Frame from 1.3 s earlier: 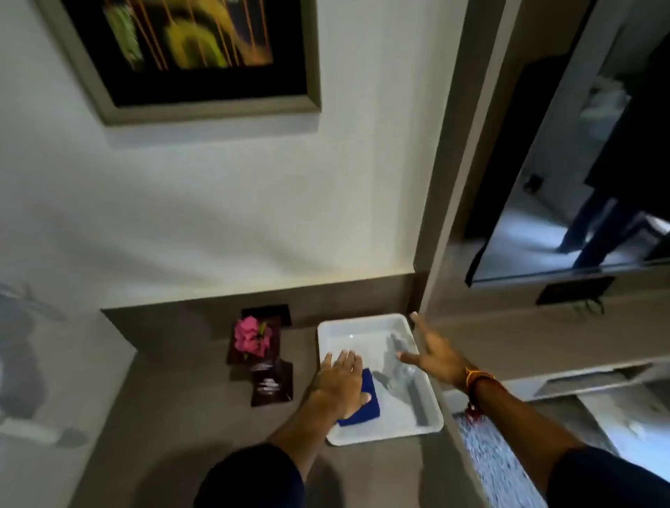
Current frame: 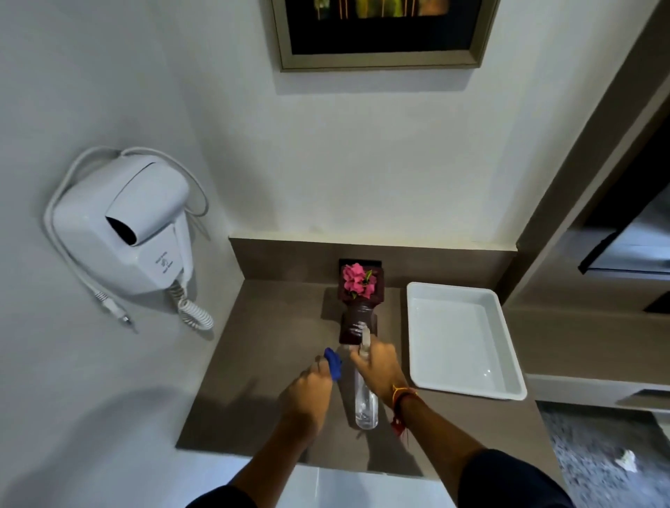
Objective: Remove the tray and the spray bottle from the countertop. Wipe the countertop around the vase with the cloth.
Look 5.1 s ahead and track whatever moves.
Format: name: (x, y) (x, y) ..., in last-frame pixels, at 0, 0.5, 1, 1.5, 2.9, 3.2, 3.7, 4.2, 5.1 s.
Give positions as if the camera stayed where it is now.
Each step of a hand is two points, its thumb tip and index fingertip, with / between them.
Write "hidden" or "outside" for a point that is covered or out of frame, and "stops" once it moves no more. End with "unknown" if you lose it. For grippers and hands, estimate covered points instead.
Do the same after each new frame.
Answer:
blue cloth: (333, 363) (351, 358) (368, 358) (372, 347) (364, 334) (354, 356) (344, 336) (353, 349) (352, 336)
clear spray bottle: (365, 390) (414, 360) (477, 340) stops
left hand: (325, 387)/(319, 374) (339, 373)/(340, 357) (353, 404)/(352, 380) (364, 375)/(359, 368) (386, 347)/(370, 327) (377, 362)/(365, 339) (365, 343)/(341, 329) (359, 355)/(350, 346) (366, 364)/(367, 331)
right hand: (351, 348)/(354, 355) (408, 324)/(417, 319) (483, 312)/(487, 305) (476, 319)/(503, 287) (372, 297)/(376, 264) stops

